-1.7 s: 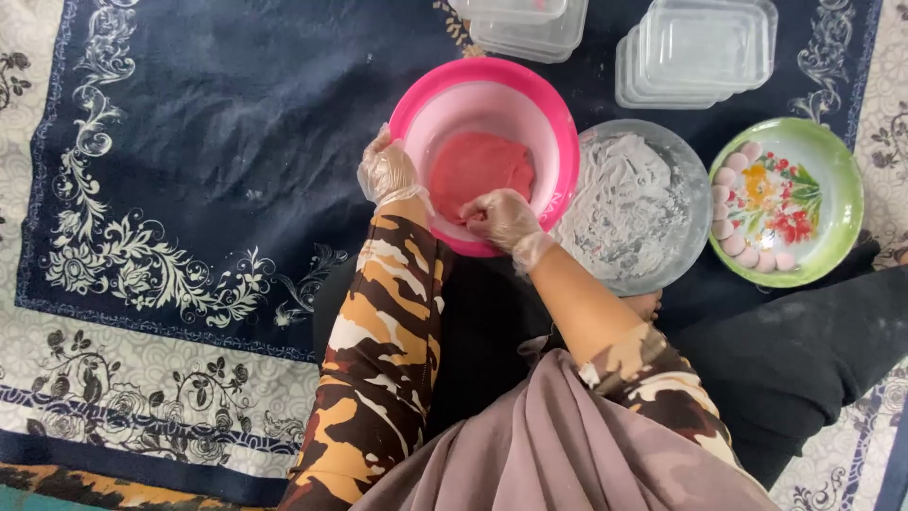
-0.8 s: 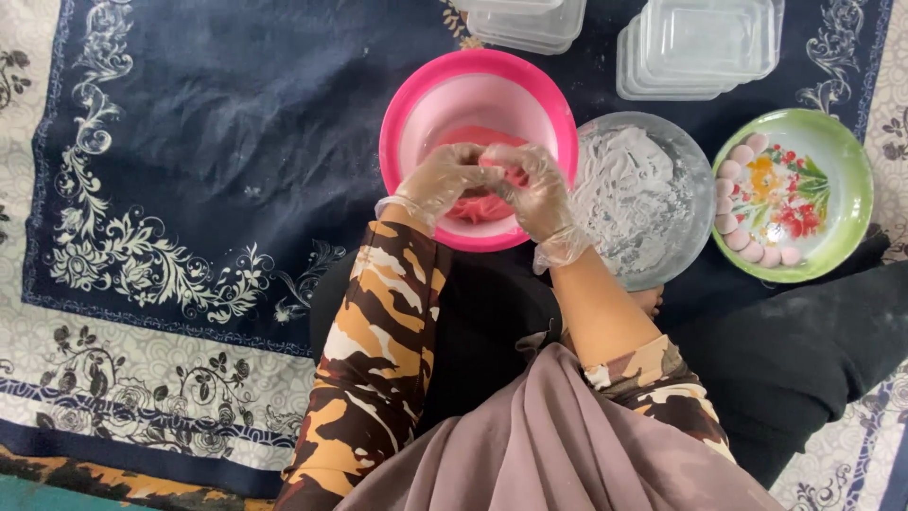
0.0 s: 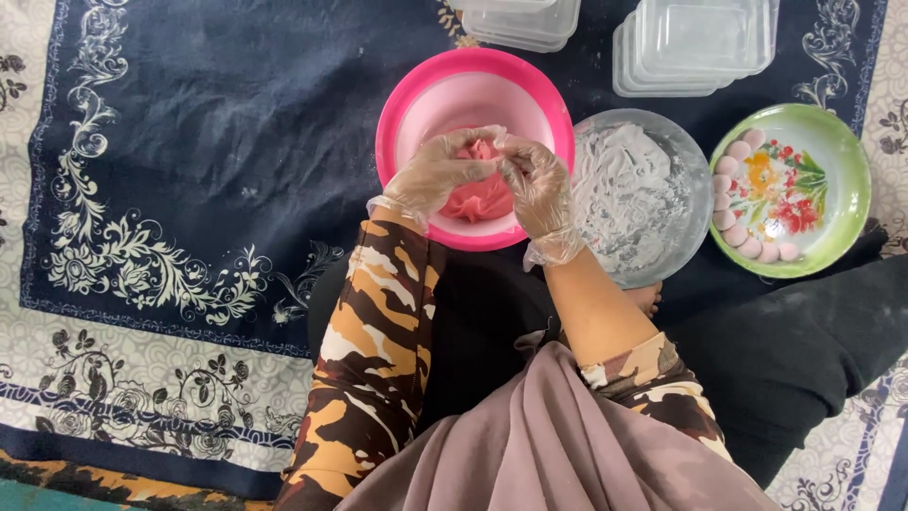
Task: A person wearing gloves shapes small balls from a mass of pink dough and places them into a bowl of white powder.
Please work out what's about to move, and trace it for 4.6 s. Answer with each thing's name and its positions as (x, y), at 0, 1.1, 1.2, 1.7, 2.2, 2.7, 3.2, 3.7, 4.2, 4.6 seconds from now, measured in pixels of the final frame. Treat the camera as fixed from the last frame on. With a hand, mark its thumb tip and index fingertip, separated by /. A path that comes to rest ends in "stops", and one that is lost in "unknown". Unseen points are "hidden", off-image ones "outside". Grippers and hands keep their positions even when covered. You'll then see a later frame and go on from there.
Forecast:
small piece of pink dough: (484, 149) (479, 138) (484, 145) (501, 166) (506, 163) (468, 123) (454, 126) (592, 213) (624, 253) (626, 261)
left hand: (500, 169)/(497, 132) (492, 149)/(486, 131) (501, 154)/(499, 141) (510, 169)/(506, 158) (526, 169)/(520, 160) (461, 119)/(467, 127) (456, 118)/(456, 126) (597, 216)/(593, 197) (643, 278)/(626, 244) (620, 269)/(615, 254)
right hand: (498, 157)/(501, 143) (504, 161)/(506, 134) (479, 181)/(498, 130) (506, 177)/(514, 136) (500, 180)/(499, 151) (469, 197)/(468, 198) (465, 210)/(464, 200) (595, 211)/(600, 232) (614, 266)/(625, 243) (640, 269)/(633, 263)

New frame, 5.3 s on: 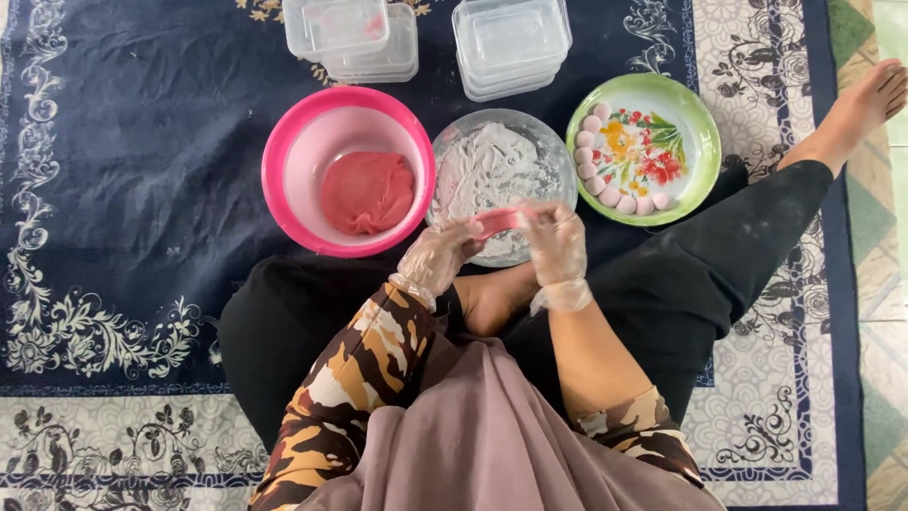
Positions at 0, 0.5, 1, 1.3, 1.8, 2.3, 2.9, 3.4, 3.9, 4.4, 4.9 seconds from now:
small piece of pink dough: (497, 221) (485, 229) (478, 226) (486, 225) (485, 229) (489, 224) (479, 230) (489, 223) (488, 226) (489, 226) (481, 236)
left hand: (485, 222)/(484, 221) (492, 228)/(489, 218) (480, 222)/(473, 212) (492, 227)/(477, 213) (493, 236)/(479, 223) (467, 216)/(468, 219) (500, 233)/(493, 228) (498, 229)/(487, 208) (479, 226)/(475, 225) (481, 223)/(481, 221) (502, 241)/(493, 234)
right hand: (515, 212)/(528, 215) (501, 236)/(499, 206) (490, 236)/(480, 233) (480, 237)/(484, 214) (486, 231)/(484, 219) (512, 213)/(514, 205) (478, 235)/(485, 231) (486, 235)/(497, 210) (502, 218)/(502, 216) (510, 210)/(520, 217) (478, 243)/(482, 234)

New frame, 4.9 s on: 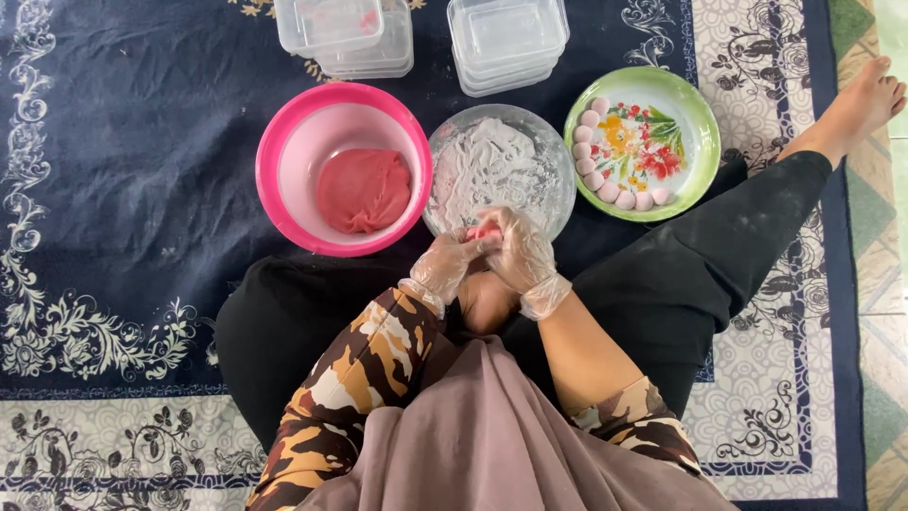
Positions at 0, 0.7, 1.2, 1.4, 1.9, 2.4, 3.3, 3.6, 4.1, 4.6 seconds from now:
small piece of pink dough: (481, 233) (486, 223) (477, 229) (474, 223) (483, 229) (485, 225) (497, 224) (480, 221) (494, 225) (500, 224)
left hand: (502, 237)/(494, 230) (492, 235)/(483, 218) (491, 228)/(482, 219) (483, 226)/(480, 217) (491, 241)/(491, 229) (479, 228)/(483, 227) (493, 226)/(492, 227) (488, 226)/(484, 216) (494, 231)/(483, 218) (485, 232)/(478, 224)
right hand: (478, 241)/(482, 231) (491, 228)/(493, 216) (468, 251)/(473, 224) (486, 232)/(483, 209) (468, 241)/(482, 212) (495, 228)/(497, 221) (497, 218)/(514, 222) (514, 214)/(509, 192) (485, 232)/(491, 215) (526, 205)/(529, 207)

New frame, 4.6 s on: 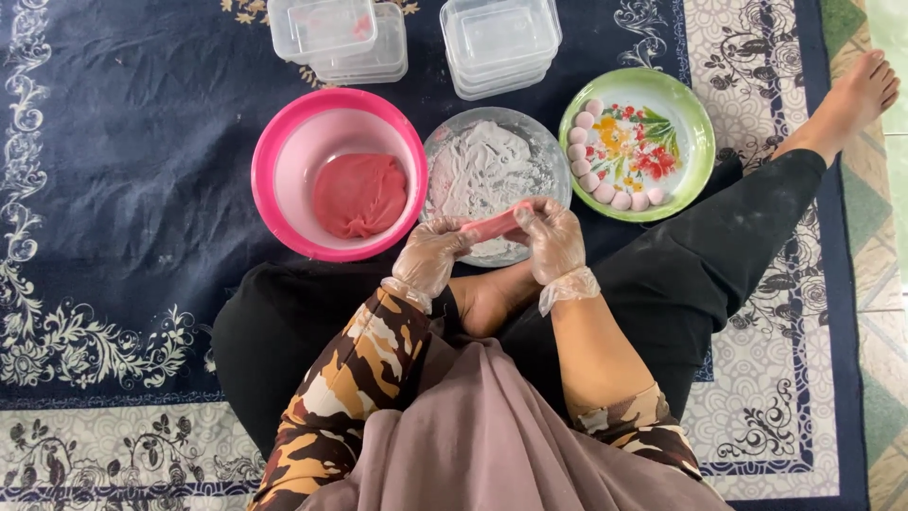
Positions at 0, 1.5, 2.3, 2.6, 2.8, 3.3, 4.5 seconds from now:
small piece of pink dough: (494, 226) (490, 227) (475, 227) (486, 229) (486, 231) (482, 234) (468, 227)
left hand: (479, 234)/(472, 226) (483, 235)/(471, 233) (480, 226)/(474, 221) (498, 244)/(479, 216) (492, 247)/(482, 218) (491, 243)/(484, 233) (473, 234)/(470, 223)
right hand: (519, 206)/(522, 209) (510, 212)/(513, 208) (471, 248)/(474, 214) (480, 234)/(482, 217) (491, 237)/(497, 224) (486, 244)/(490, 228) (470, 245)/(468, 220)

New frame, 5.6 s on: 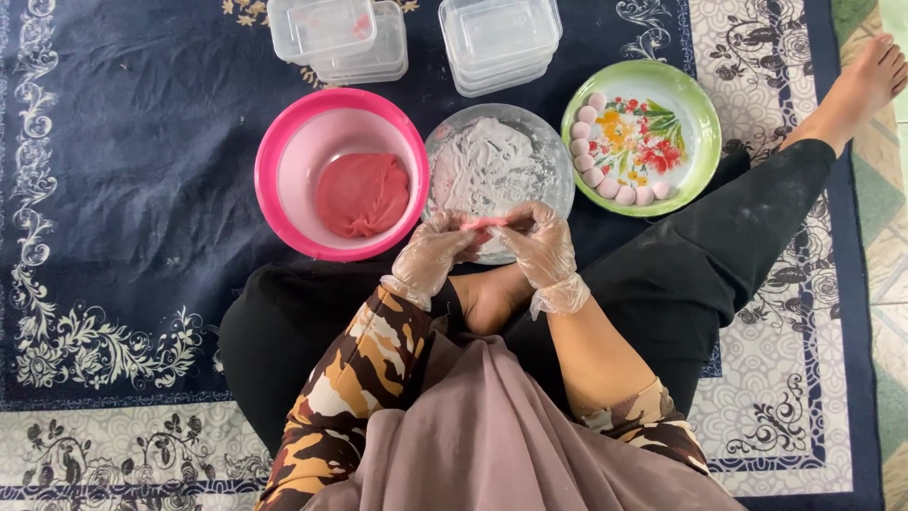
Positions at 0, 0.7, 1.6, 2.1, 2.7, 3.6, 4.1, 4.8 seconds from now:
right hand: (497, 231)/(505, 220) (481, 239)/(485, 216) (479, 245)/(478, 222) (481, 255)/(475, 223) (477, 255)/(477, 216) (478, 239)/(483, 214) (477, 247)/(475, 224) (475, 249)/(476, 218)

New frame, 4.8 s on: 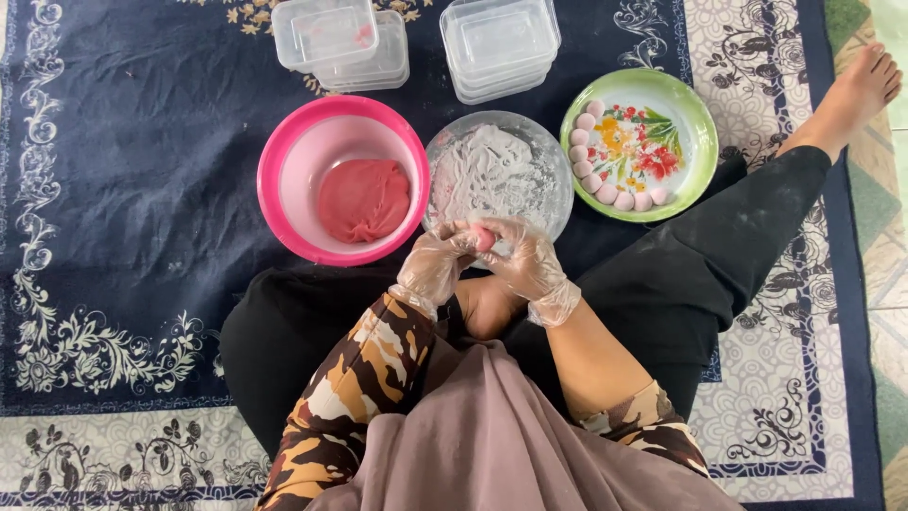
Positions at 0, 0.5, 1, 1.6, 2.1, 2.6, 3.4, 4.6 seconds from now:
small piece of pink dough: (482, 238) (497, 225) (489, 243) (487, 238) (507, 224) hidden hidden (445, 249)
left hand: (481, 234)/(472, 221) (465, 225)/(463, 221) (478, 233)/(472, 233) (488, 234)/(484, 228) (438, 206)/(466, 200) (508, 264)/(491, 205) (420, 252)/(417, 200) (392, 205)/(452, 187)
right hand: (477, 252)/(478, 221) (484, 233)/(488, 212) (480, 255)/(476, 233) (478, 253)/(481, 224) (491, 233)/(488, 216) (428, 240)/(439, 187) (420, 286)/(425, 222) (426, 301)/(440, 219)

